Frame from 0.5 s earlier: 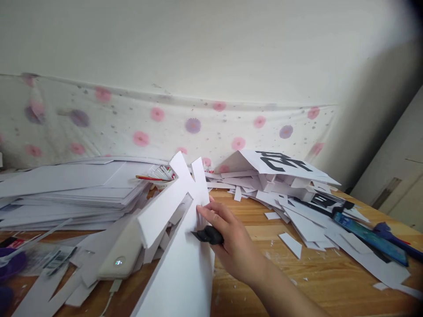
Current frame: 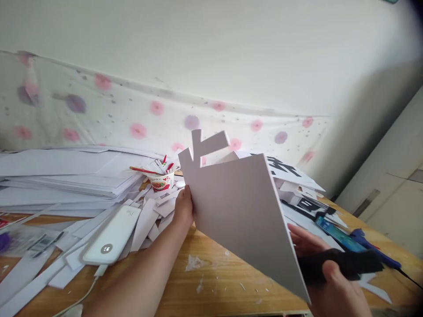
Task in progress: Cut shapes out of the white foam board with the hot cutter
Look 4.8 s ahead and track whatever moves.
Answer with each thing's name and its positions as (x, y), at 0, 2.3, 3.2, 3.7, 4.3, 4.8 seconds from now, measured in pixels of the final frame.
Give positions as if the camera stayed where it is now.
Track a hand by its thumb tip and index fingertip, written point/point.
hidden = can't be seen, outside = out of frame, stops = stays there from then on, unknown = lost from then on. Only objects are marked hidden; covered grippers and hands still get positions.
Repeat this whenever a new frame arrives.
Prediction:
white foam board: (241, 207) (222, 225) (232, 237) (221, 252) (214, 253) (221, 262)
black utility knife: (337, 265) (314, 256) (302, 252) (287, 250) (282, 247) (279, 232)
left hand: (190, 184)/(196, 188) (197, 190)/(194, 186) (199, 187)/(196, 189) (193, 201)/(191, 201) (200, 204)/(198, 203) (226, 255)/(232, 233)
right hand: (326, 260)/(292, 231) (301, 254)/(302, 259) (291, 249)/(291, 253) (281, 251)/(280, 252) (282, 247)/(279, 245) (275, 224)/(286, 202)

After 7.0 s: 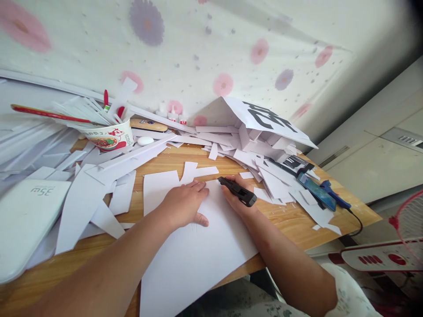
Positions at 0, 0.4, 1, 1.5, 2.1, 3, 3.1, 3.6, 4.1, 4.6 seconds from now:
black utility knife: (237, 190) (233, 193) (229, 199) (229, 203) (229, 213) (231, 239) (231, 243) (231, 258) (236, 274) (255, 237)
left hand: (206, 224)/(209, 194) (206, 225)/(208, 193) (207, 225)/(208, 192) (207, 227)/(207, 192) (206, 233)/(208, 192) (204, 243)/(211, 195) stops
right hand: (223, 187)/(224, 181) (222, 189)/(222, 182) (221, 192)/(220, 186) (221, 195)/(220, 191) (221, 204)/(220, 201) (220, 225)/(221, 224) (222, 228)/(220, 226) (221, 239)/(218, 234) (223, 249)/(218, 246) (235, 241)/(222, 227)

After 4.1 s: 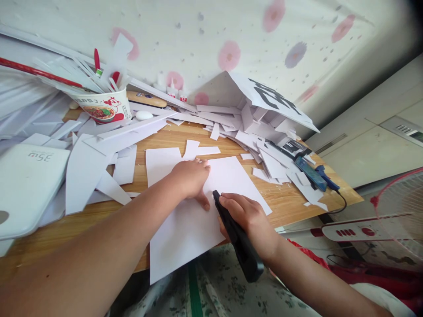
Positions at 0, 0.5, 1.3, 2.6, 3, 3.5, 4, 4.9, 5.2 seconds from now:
white foam board: (195, 209) (196, 209) (196, 211) (199, 213) (201, 213) (202, 214) (204, 214) (206, 204) (203, 198)
black utility knife: (236, 234) (255, 205) (256, 202) (262, 200) (261, 190) (262, 185) (262, 179) (294, 182) (304, 197)
left hand: (208, 211)/(209, 170) (206, 211)/(209, 170) (206, 211)/(210, 170) (206, 210)/(209, 171) (206, 213)/(209, 171) (206, 215)/(208, 172) (205, 217)/(208, 174) (203, 198)/(198, 170) (172, 228)/(159, 206)
right hand: (225, 215)/(220, 212) (236, 209)/(225, 196) (230, 199)/(225, 192) (237, 203)/(232, 200) (240, 198)/(234, 197) (242, 197)/(235, 194) (249, 195)/(239, 193) (277, 178)/(276, 176) (284, 192)/(281, 190)

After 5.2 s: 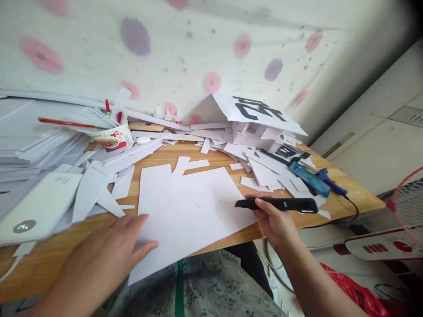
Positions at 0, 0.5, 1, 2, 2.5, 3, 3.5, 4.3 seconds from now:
black utility knife: (278, 204) (303, 260) (247, 254) (215, 209) (210, 224) (210, 231) (217, 235) (233, 239)
left hand: (152, 236)/(147, 218) (144, 210)/(148, 193) (173, 180)/(176, 167) unknown
right hand: (257, 200)/(257, 198) (281, 254)/(273, 247) (229, 258)/(227, 247) (193, 205)/(191, 199) (191, 212)/(186, 208) (193, 216)/(188, 213) (198, 222)/(194, 216) (210, 229)/(206, 223)

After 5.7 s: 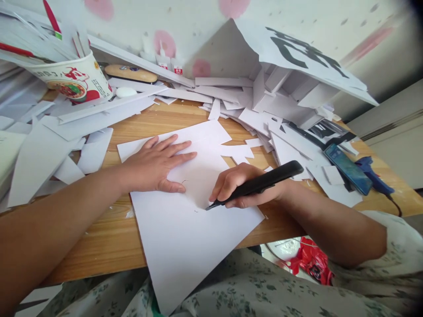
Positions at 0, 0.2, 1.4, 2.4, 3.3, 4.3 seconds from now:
black utility knife: (256, 185) (258, 182) (341, 227) (263, 293) outside outside
right hand: (231, 209)/(226, 208) (234, 208)/(228, 206) (295, 220)/(294, 216) (228, 228)/(230, 229) (221, 250)/(219, 252) (236, 295)/(233, 300)

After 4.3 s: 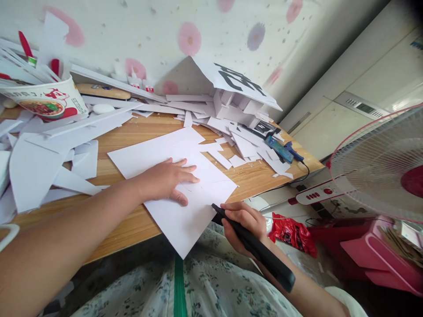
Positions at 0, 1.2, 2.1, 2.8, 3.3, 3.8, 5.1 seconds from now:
white foam board: hidden (177, 178) (175, 165) (177, 190) (177, 190) (139, 166) (143, 186)
black utility knife: (252, 245) (258, 185) (271, 182) (271, 182) (271, 182) (252, 176) (280, 161)
right hand: (227, 222)/(225, 218) (252, 174)/(248, 173) (258, 193)/(247, 178) (262, 201)/(241, 196) (252, 202)/(235, 195) (247, 185)/(238, 182) (261, 156)/(261, 155)

